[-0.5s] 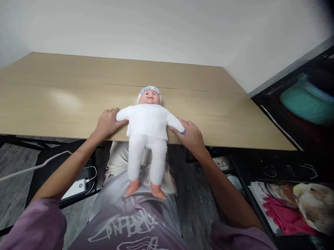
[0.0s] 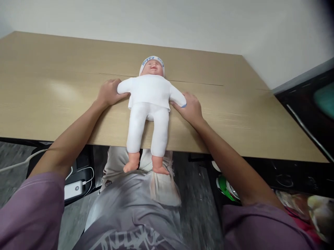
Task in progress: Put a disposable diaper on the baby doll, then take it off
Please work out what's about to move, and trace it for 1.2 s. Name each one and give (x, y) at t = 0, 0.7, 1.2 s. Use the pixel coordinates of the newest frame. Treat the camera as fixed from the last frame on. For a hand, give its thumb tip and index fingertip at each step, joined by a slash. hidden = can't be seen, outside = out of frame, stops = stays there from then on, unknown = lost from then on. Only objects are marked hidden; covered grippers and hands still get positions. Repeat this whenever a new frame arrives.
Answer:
baby doll in white outfit: (150, 103) (150, 81) (150, 73)
left hand: (129, 94)/(122, 88) (130, 75)/(123, 72) (132, 66)/(122, 65)
right hand: (171, 102)/(177, 97) (167, 79)/(173, 74) (167, 75)/(175, 68)

